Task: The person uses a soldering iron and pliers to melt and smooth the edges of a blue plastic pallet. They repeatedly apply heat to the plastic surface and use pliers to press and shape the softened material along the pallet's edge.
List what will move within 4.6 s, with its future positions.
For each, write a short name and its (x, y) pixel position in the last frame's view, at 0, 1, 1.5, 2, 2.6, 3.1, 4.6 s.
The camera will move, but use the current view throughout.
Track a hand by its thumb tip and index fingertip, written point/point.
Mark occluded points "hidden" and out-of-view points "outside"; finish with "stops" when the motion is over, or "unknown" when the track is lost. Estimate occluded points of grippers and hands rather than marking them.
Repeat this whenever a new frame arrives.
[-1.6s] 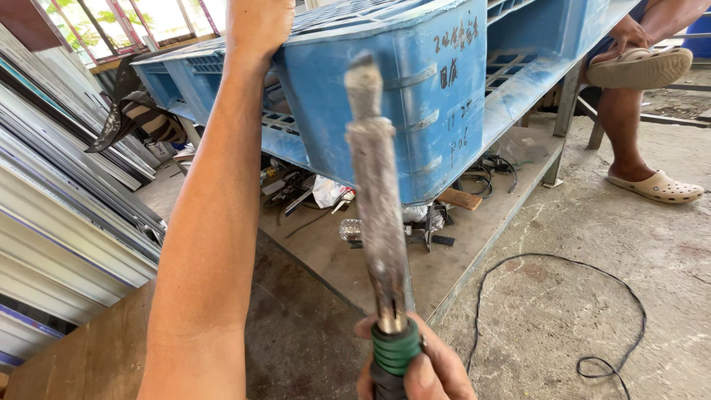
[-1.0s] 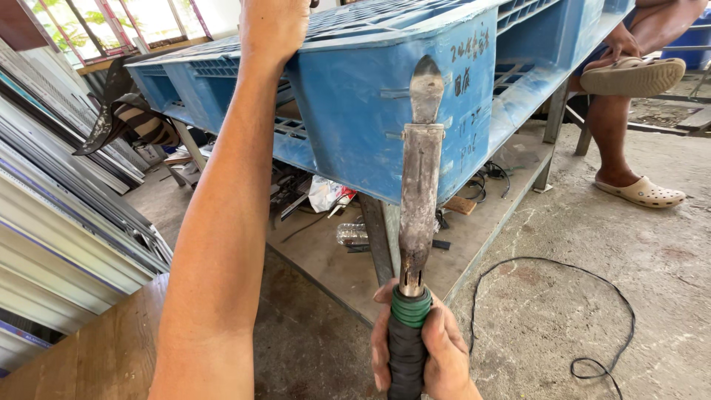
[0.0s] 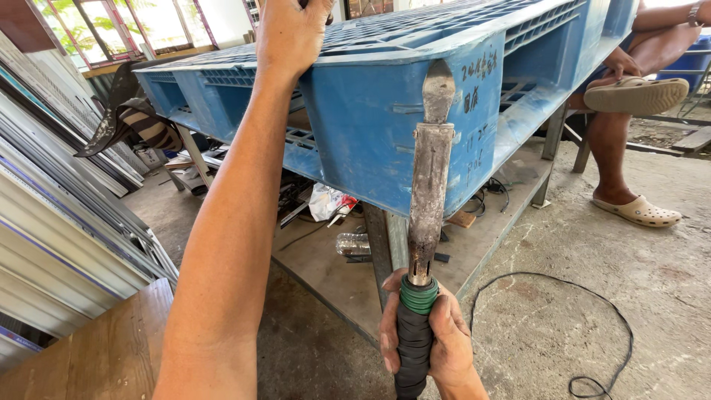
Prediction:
dark pliers: (329, 18) hidden hidden hidden hidden hidden (302, 4)

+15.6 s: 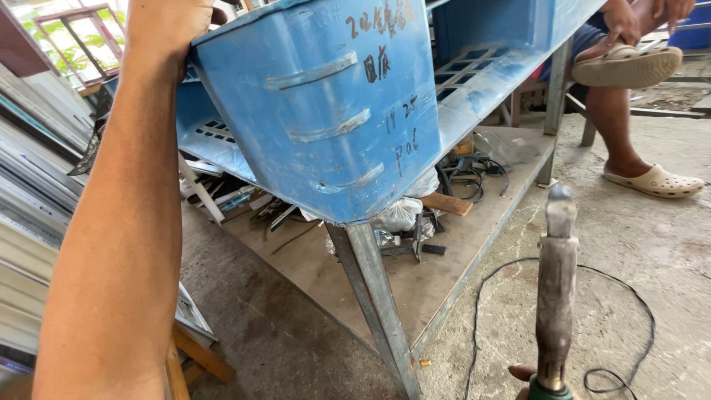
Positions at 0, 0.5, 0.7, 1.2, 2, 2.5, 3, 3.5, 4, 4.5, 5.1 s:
soldering iron with green and black handle: (554, 328) (489, 237) (479, 211) (427, 201) (368, 225) (365, 228) (405, 212) (399, 219) (388, 238) (436, 201) (424, 210)
dark pliers: (219, 16) (228, 17) (227, 17) (233, 8) (225, 4) (228, 3) (232, 7) (237, 8) (233, 5) (239, 10) (243, 12)
left hand: outside/(219, 5) outside/(229, 1) outside/(231, 3) outside/(235, 9) outside/(228, 1) outside outside/(231, 2) outside/(236, 0) outside outside outside/(241, 11)
right hand: (524, 356)/(540, 364) (552, 313)/(477, 302) (533, 272)/(457, 269) (468, 263)/(399, 258) (404, 284)/(344, 284) (401, 292)/(345, 283) (435, 272)/(377, 262) (428, 279)/(374, 269) (423, 308)/(376, 288) (472, 265)/(416, 260) (457, 275)/(403, 265)

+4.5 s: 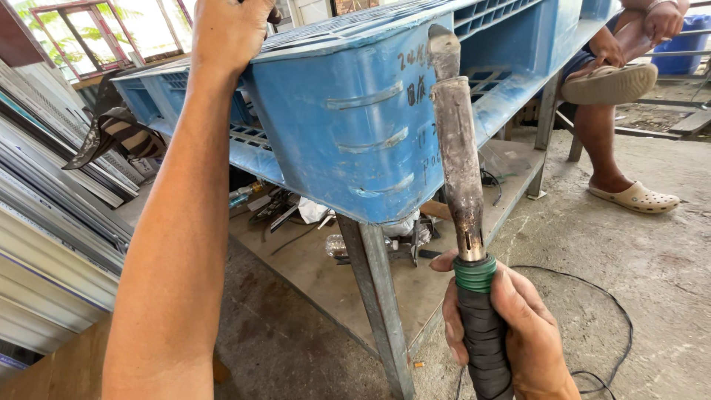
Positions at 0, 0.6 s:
left hand: outside/(267, 2) outside/(275, 16)
right hand: (504, 273)/(441, 266) (489, 282)/(429, 270)

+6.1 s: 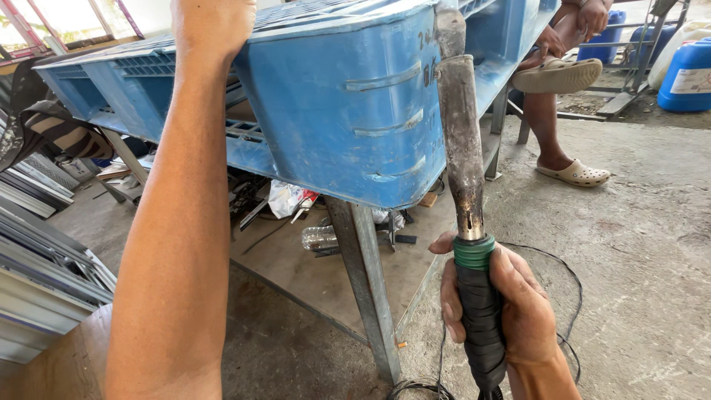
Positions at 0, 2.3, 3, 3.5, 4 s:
soldering iron with green and black handle: (467, 194) (500, 175) (512, 172) (503, 180) (507, 175)
right hand: (504, 250)/(438, 245) (502, 241)/(532, 189) (508, 229)/(545, 173) (501, 243)/(540, 181) (499, 235)/(544, 174)

